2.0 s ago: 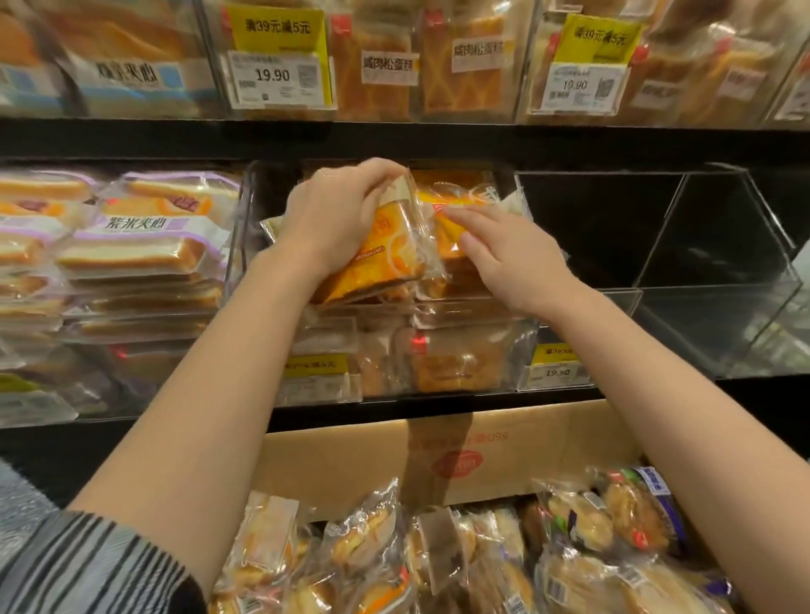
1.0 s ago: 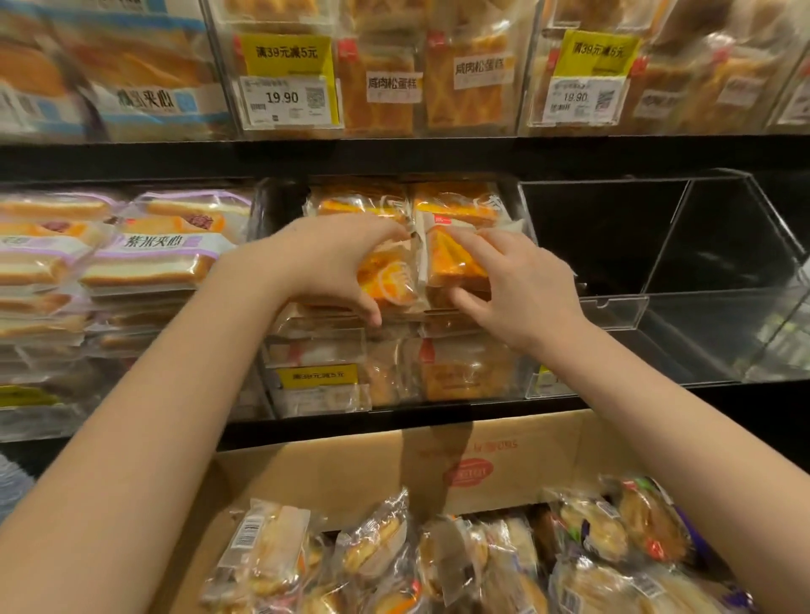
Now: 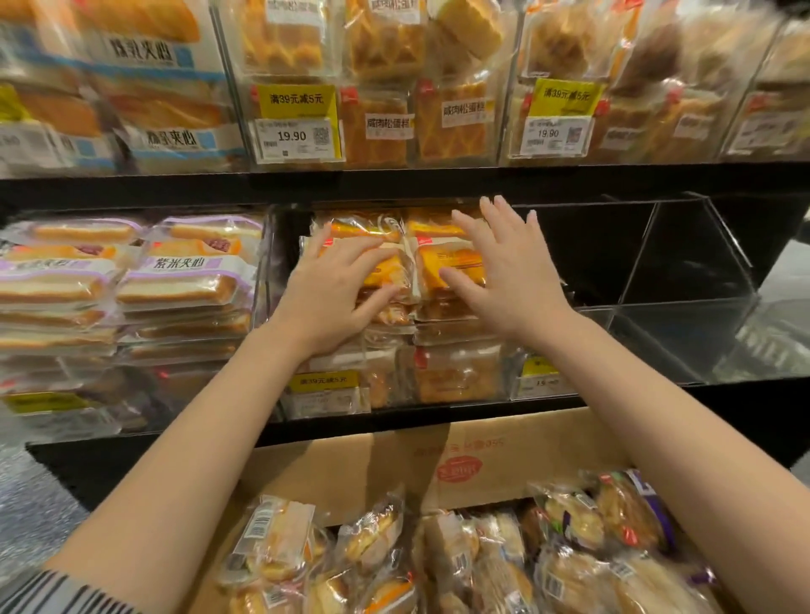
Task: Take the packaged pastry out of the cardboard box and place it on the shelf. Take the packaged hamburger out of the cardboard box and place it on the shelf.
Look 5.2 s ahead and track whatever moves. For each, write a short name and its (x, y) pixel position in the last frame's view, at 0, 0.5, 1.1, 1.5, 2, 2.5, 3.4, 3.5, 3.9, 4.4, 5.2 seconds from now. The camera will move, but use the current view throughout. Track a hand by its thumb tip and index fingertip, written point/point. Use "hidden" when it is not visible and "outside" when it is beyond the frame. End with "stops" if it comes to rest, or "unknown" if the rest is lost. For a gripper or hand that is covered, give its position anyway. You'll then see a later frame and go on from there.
wrapped hamburger bun with orange stripe: hidden hidden hidden hidden (347, 560) (395, 469) (464, 309) (466, 304) (477, 278) (468, 289) (466, 293)
wrapped hamburger bun with orange stripe: hidden hidden outside outside outside outside (647, 348) (657, 322) (640, 221) (543, 282) (528, 298)
left hand: (399, 286)/(394, 255) (453, 363)/(452, 361) outside/(379, 596) outside/(361, 577) outside/(323, 525) (409, 496)/(371, 446) (531, 308)/(469, 300) (531, 307)/(463, 302) (492, 272)/(460, 262) (491, 279)/(451, 280) (489, 287)/(453, 282)
right hand: (436, 262)/(452, 207) (487, 397)/(472, 396) outside outside/(418, 608) (407, 546)/(402, 578) outside (663, 346)/(640, 329) (679, 329)/(649, 315) (654, 230)/(667, 215) (551, 277)/(523, 234) (514, 285)/(523, 280)

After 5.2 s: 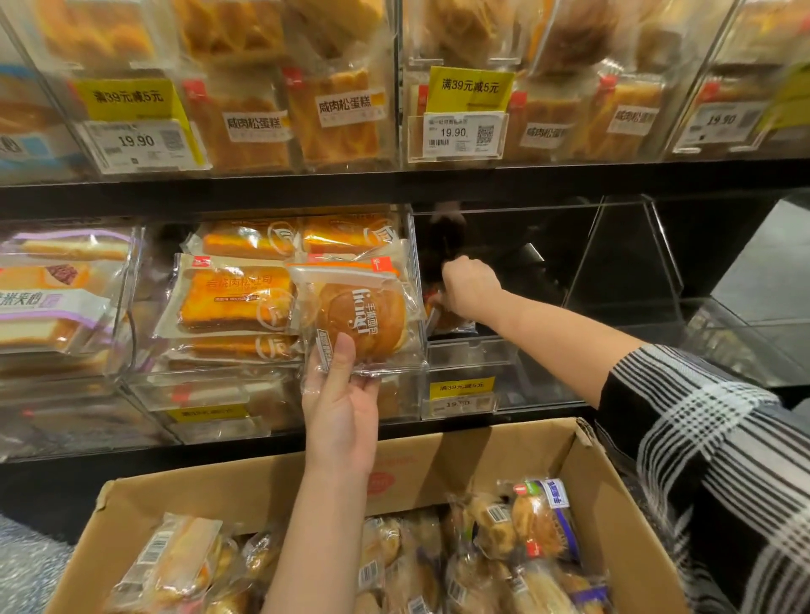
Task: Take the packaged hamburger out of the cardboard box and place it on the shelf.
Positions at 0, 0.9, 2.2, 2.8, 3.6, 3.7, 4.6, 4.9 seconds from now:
wrapped hamburger bun with orange stripe: (359, 318) (395, 298) (442, 322) (447, 323) (456, 331) stops
wrapped hamburger bun with orange stripe: hidden hidden hidden hidden outside outside (261, 595) (298, 584)
left hand: (349, 336)/(330, 316) (400, 315)/(376, 284) (351, 323)/(381, 326) (368, 352)/(392, 341) outside outside (219, 557)/(250, 539) (230, 548)/(237, 598)
right hand: (436, 292)/(448, 285) (404, 273)/(394, 277) (447, 326)/(437, 300) (448, 290)/(438, 293) (308, 611)/(305, 609) outside outside/(271, 557) (276, 609)/(309, 553)

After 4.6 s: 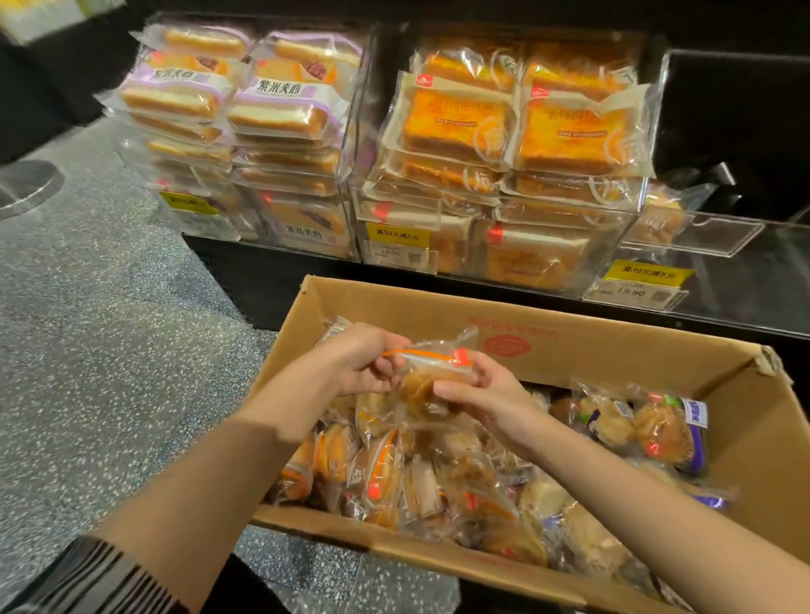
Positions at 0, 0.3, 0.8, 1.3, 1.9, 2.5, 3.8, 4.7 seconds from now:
wrapped hamburger bun with orange stripe: (432, 381) (447, 391) (465, 407) (485, 396) (677, 303) (805, 97) hidden hidden
wrapped hamburger bun with orange stripe: hidden hidden (419, 431) (427, 428) (542, 339) (592, 270) (687, 270) (672, 225)
left hand: (395, 349)/(417, 345) (397, 349)/(396, 386) (401, 454)/(384, 440) (391, 486)/(405, 478) (572, 290)/(571, 279) (602, 226)/(595, 215) (687, 186)/(673, 191) (605, 198)/(641, 198)
right hand: (423, 396)/(436, 361) (430, 400)/(453, 376) (446, 419)/(473, 399) (469, 407)/(490, 386) (648, 322)/(685, 281) (776, 110)/outside (680, 249)/(644, 218) (665, 204)/(657, 197)

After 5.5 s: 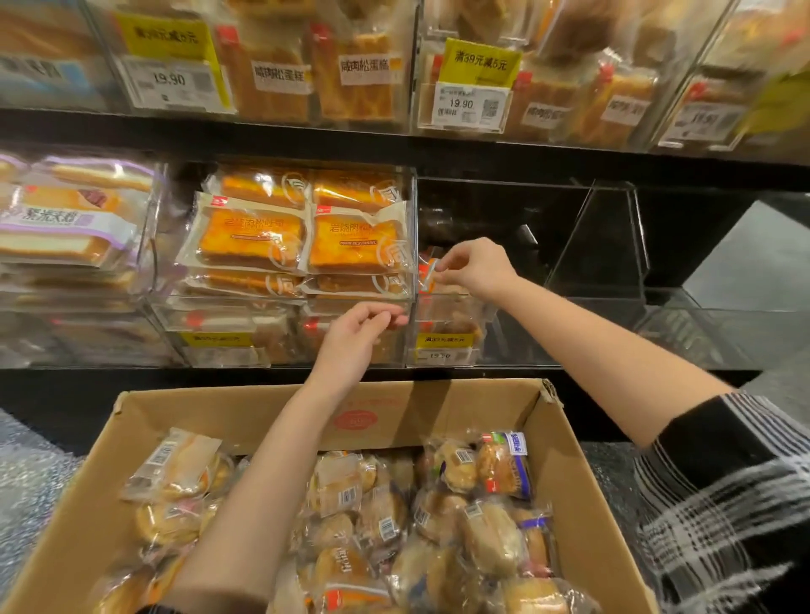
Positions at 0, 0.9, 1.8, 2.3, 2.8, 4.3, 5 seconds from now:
wrapped hamburger bun with orange stripe: (447, 304) (449, 322) stops
wrapped hamburger bun with orange stripe: hidden (277, 527) (348, 490) (424, 480) (448, 481) (533, 250) (505, 265)
wrapped hamburger bun with orange stripe: (346, 576) (346, 576) (346, 576) (342, 565) (338, 554) (451, 253) (452, 256)
left hand: (385, 310)/(405, 306) (266, 535)/(264, 500) (313, 482)/(308, 476) unknown
right hand: (434, 277)/(436, 272) (327, 480)/(326, 485) (342, 506)/(348, 475) (411, 498)/(420, 455) (440, 505)/(451, 468) (532, 261)/(535, 224) (504, 265)/(496, 238)

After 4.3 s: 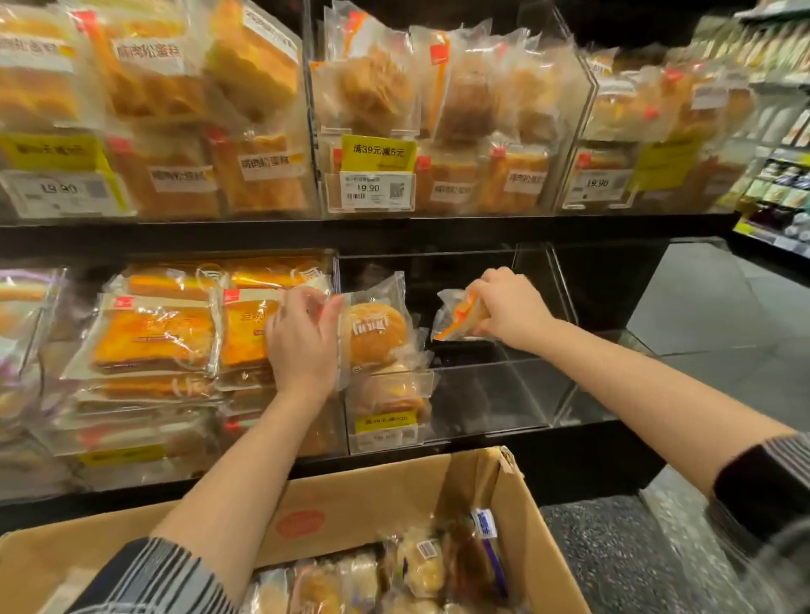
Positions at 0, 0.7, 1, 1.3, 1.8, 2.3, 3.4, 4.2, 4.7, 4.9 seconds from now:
wrapped hamburger bun with orange stripe: (466, 315) (446, 330) (443, 336) (443, 336) hidden hidden hidden hidden hidden hidden
wrapped hamburger bun with orange stripe: (375, 332) (375, 334) (373, 334) (386, 341) (461, 341) (452, 355) stops
left hand: (333, 292)/(325, 300) (341, 292)/(331, 302) (341, 294)/(331, 301) (337, 295)/(334, 303) (351, 308)/(343, 311) (350, 309)/(342, 312) outside outside outside outside
right hand: (466, 326)/(465, 289) (444, 330)/(435, 303) (387, 256)/(386, 269) (359, 332)/(370, 307) (448, 341)/(466, 319) (445, 335)/(447, 321) outside outside (330, 610)/(340, 613) (321, 576)/(320, 589)

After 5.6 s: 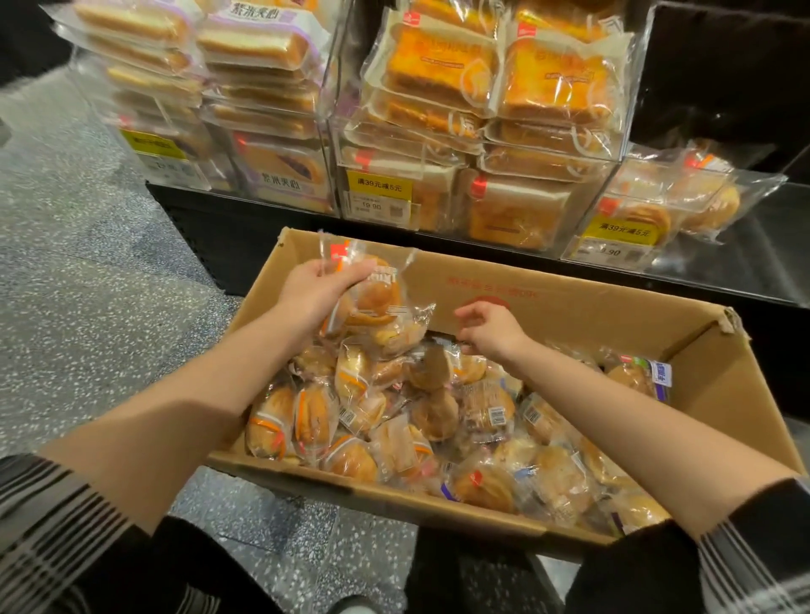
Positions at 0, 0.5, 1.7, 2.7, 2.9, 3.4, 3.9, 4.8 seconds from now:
wrapped hamburger bun with orange stripe: (366, 291) (327, 273) (595, 214) (736, 79) (721, 76) (721, 89) (773, 100) (739, 176)
wrapped hamburger bun with orange stripe: (400, 334) (394, 340) (785, 247) outside outside (768, 180) outside outside
left hand: (379, 258)/(348, 267) (346, 278)/(311, 253) (598, 174)/(566, 181) (758, 62)/(704, 44) (735, 59)/(681, 43) (737, 68)/(690, 55) (792, 87)/(766, 53) (754, 63)/(732, 82)
right hand: (465, 335)/(453, 315) (419, 320)/(419, 330) (793, 283)/(808, 270) outside (755, 187)/(761, 148) (716, 206)/(724, 159) (796, 92)/(772, 46) (735, 192)/(729, 200)

